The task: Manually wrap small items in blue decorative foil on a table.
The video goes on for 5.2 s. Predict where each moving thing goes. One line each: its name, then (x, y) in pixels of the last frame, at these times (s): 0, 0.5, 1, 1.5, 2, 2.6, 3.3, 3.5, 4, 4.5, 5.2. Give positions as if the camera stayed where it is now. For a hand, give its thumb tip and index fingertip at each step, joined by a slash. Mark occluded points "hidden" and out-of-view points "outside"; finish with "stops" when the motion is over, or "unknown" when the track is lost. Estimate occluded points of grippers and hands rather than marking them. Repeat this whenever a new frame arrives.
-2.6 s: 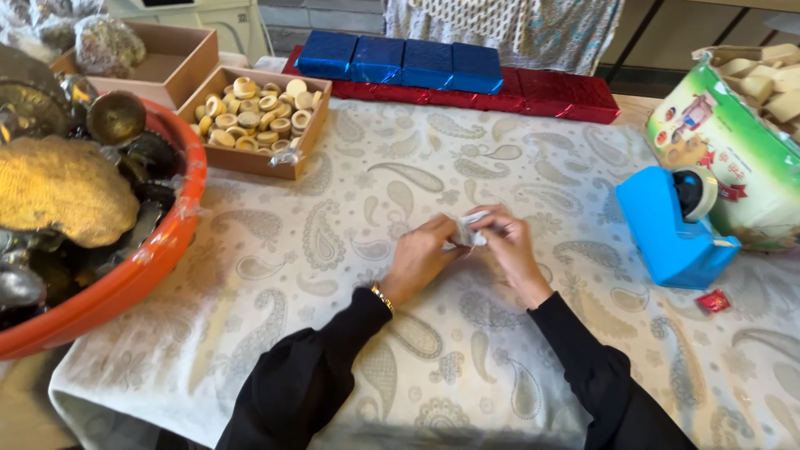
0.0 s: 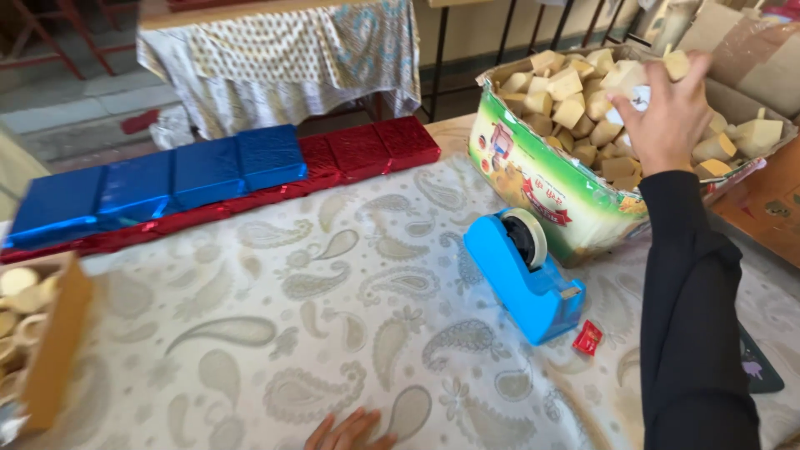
small white cloth: (631, 103) (357, 278) (320, 440) (319, 417) (315, 415) (331, 393) (225, 431) (225, 432) (237, 427) (234, 437) (233, 429)
faceted wooden block: hidden (286, 292) outside outside outside outside hidden hidden hidden hidden hidden
faceted wooden block: (675, 64) (349, 214) (298, 390) (272, 391) stops
left hand: outside/(384, 433) outside outside/(197, 422) (232, 449)/(235, 437) (213, 445)/(220, 436) (213, 443)/(218, 433) outside/(228, 439) outside/(228, 441) outside/(236, 436) outside/(234, 447) outside/(231, 441)
right hand: (610, 116)/(641, 86) (325, 283)/(315, 251) (293, 435)/(302, 351) (301, 382)/(325, 359) (302, 386)/(319, 369) (325, 396)/(329, 365) outside/(221, 437) outside/(222, 429) (259, 438)/(230, 419) (255, 446)/(230, 429) (265, 449)/(228, 438)

